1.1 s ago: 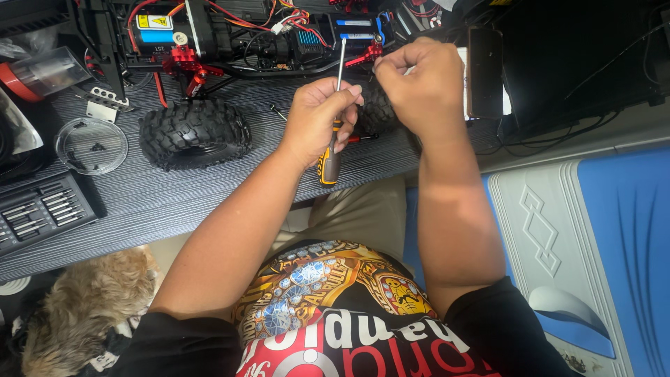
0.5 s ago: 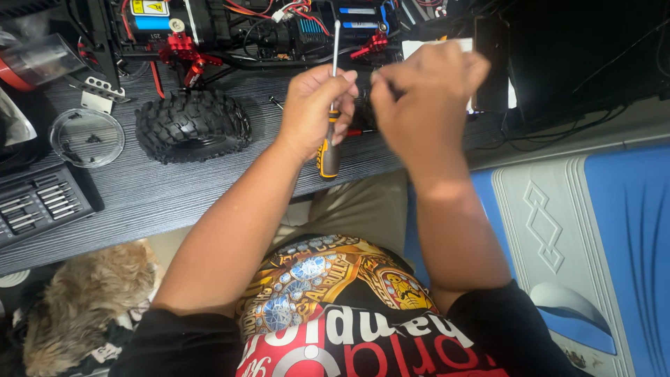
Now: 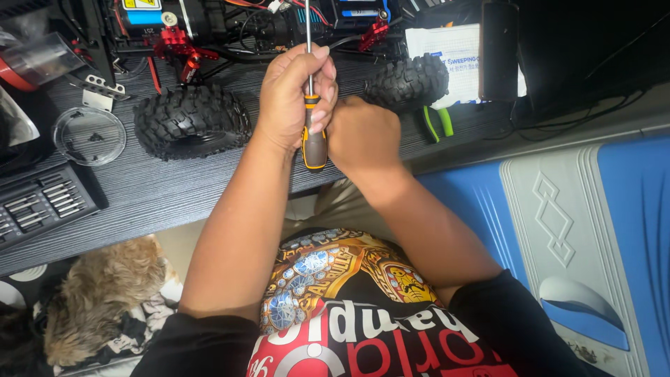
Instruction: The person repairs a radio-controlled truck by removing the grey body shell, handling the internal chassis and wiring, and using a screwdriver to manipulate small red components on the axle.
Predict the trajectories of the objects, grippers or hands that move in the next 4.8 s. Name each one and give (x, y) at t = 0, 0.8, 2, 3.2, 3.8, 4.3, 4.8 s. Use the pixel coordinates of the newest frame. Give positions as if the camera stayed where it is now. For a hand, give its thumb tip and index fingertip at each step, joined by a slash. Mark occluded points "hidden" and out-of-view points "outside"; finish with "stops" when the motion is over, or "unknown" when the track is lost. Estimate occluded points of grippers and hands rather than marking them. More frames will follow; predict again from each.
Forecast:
screwdriver with grey and orange handle: (312, 105) (316, 105) (325, 105) stops
left hand: (319, 50)/(325, 74) (330, 58)/(337, 78) (347, 68)/(356, 45) (342, 70)/(354, 36) stops
right hand: (325, 117)/(335, 125) (356, 97)/(359, 100) (372, 44)/(381, 48) (370, 44)/(379, 53) (371, 42)/(377, 52) (376, 44)/(380, 50) (370, 42)/(380, 50)

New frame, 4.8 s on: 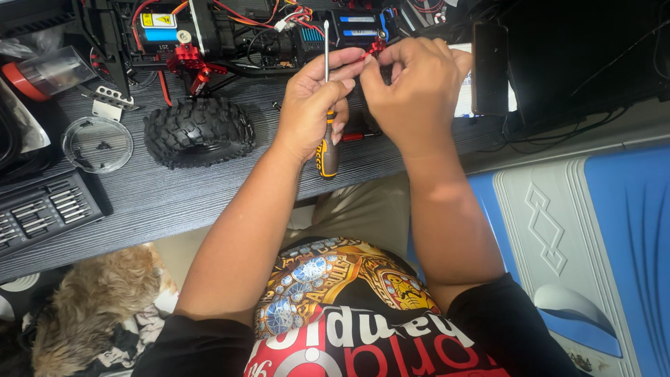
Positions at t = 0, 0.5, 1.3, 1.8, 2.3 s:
tiny dark screw: hidden hidden hidden (372, 68) (366, 88)
left hand: (345, 84)/(357, 55) (344, 84)/(355, 53) (344, 84)/(357, 54) (344, 87)/(356, 61) (346, 106)/(355, 103)
right hand: (372, 60)/(382, 67) (371, 60)/(381, 66) (372, 63)/(379, 70) (372, 74)/(379, 83) (369, 96)/(375, 94)

